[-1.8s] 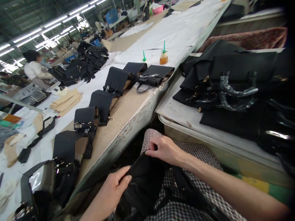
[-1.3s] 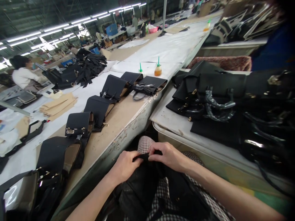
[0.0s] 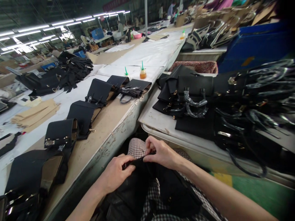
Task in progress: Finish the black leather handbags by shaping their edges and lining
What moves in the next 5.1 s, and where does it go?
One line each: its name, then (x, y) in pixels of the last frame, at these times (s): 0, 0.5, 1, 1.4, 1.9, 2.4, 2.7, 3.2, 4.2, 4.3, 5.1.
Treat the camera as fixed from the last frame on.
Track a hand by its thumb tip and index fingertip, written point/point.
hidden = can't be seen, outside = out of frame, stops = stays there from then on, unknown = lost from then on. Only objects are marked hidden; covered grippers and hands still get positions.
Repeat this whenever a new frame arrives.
black leather handbag: (148, 186) (150, 180) (168, 186) (169, 193) (167, 192) (167, 196) (166, 195) (165, 194) (167, 200) (169, 200) (178, 201)
left hand: (136, 166)/(139, 160) (153, 163)/(152, 156) (152, 174)/(159, 170) (159, 174)/(163, 174) (160, 174)/(160, 176) (159, 176)/(155, 173) (158, 177)/(153, 175) (161, 178)/(155, 176) (164, 177)/(155, 181) (164, 175)/(155, 182) (171, 177)/(160, 184)
right hand: (145, 160)/(148, 150) (168, 171)/(160, 151) (194, 186)/(183, 176) (193, 178)/(181, 180) (188, 176)/(182, 179) (167, 177)/(171, 180) (165, 178)/(168, 181) (207, 199)/(188, 188) (167, 180)/(169, 182) (173, 181)/(176, 186) (227, 196)/(201, 183)

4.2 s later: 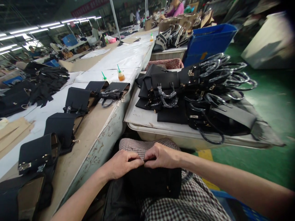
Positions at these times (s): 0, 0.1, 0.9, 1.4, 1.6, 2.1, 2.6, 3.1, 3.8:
black leather handbag: (147, 182) (148, 182) (155, 180) (160, 179) (158, 178) (159, 176) (151, 179) (134, 188) (141, 183)
left hand: (143, 164)/(137, 169) (143, 162)/(137, 171) (147, 162)/(140, 171) (152, 162)/(142, 170) (150, 162)/(141, 171) (150, 161)/(141, 169) (140, 153)/(143, 164) (122, 169)/(123, 167) (126, 167)/(126, 167)
right hand: (146, 165)/(149, 167) (150, 165)/(154, 168) (188, 163)/(173, 160) (172, 164)/(173, 162) (182, 160)/(179, 161) (180, 155)/(172, 155) (179, 129)/(185, 145) (127, 168)/(129, 162) (128, 170)/(131, 165)

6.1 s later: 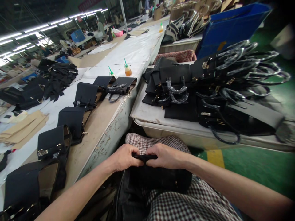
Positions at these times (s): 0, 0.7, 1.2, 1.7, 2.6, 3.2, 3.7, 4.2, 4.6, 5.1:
black leather handbag: (154, 178) (150, 176) (151, 177) (152, 178) (157, 178) (154, 149) (157, 151) (147, 161) (147, 177) (128, 185)
left hand: (143, 164)/(138, 163) (131, 165)/(135, 161) (131, 157)/(130, 166) (132, 158)/(128, 167) (130, 145)/(132, 150) (137, 173)/(134, 150) (141, 185)/(134, 162) (127, 183)/(129, 172) (125, 188)/(130, 186) (111, 188)/(115, 183)
right hand: (150, 164)/(151, 165) (142, 158)/(142, 160) (147, 162)/(140, 161) (138, 160)/(142, 165) (134, 157)/(136, 158) unknown

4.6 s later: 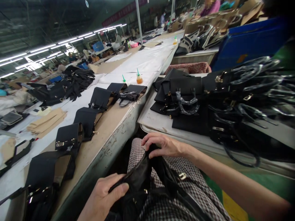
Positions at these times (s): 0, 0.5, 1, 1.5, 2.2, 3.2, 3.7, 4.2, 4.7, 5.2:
black leather handbag: (148, 178) (130, 184) (134, 181) (135, 180) (138, 181) (136, 192) (137, 188) (142, 180) (143, 180) (140, 177)
left hand: (128, 184)/(132, 184) (115, 184)/(118, 180) (114, 180)/(111, 178) (115, 179)/(114, 179) (119, 183)/(120, 185) (120, 188)/(124, 193) (120, 189)/(121, 194) (124, 178)/(120, 179) (127, 178)/(128, 174) (123, 179)/(127, 174)
right hand: (152, 161)/(147, 153) (136, 163)/(137, 158) (141, 164)/(143, 163) (145, 168)/(148, 169) (145, 166)/(148, 167) (135, 179)/(135, 185) (144, 174)/(145, 178) (154, 171)/(152, 172) (147, 163)/(150, 167) (141, 158)/(144, 159)

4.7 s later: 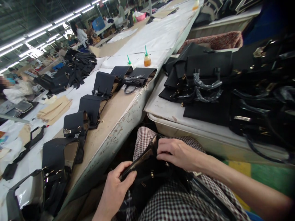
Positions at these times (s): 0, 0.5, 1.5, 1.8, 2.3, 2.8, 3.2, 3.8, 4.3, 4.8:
black leather handbag: (153, 173) (150, 170) (153, 173) (155, 172) (154, 170) (154, 173) (154, 170) (172, 168) (166, 170) (164, 170)
left hand: (136, 170)/(136, 166) (131, 171)/(135, 166) (141, 156)/(136, 168) (149, 151)/(144, 158) (146, 153)/(140, 158) (153, 151)/(148, 151) (154, 147)/(152, 150) (148, 155)/(159, 150) (155, 160)/(160, 153) (154, 155)/(158, 154)
right hand: (158, 156)/(161, 160) (150, 149)/(154, 151) (152, 147)/(156, 150) (152, 149)/(156, 150) (156, 144)/(162, 146) (153, 146)/(158, 141) (172, 153)/(170, 130) (210, 171)/(191, 137) (191, 162)/(179, 152) (183, 156)/(176, 153)

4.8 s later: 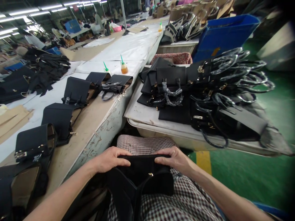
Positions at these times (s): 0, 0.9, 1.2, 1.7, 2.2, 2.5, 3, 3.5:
black leather handbag: (141, 178) (140, 182) (138, 183) (137, 177) (139, 184) (136, 182) (145, 185) (137, 182)
left hand: (130, 164)/(134, 162) (138, 164)/(138, 162) (140, 161)/(141, 159) (126, 159)/(125, 162) (123, 159)/(123, 163) (117, 165)/(112, 170) (125, 163)/(121, 167) (115, 163)/(115, 164)

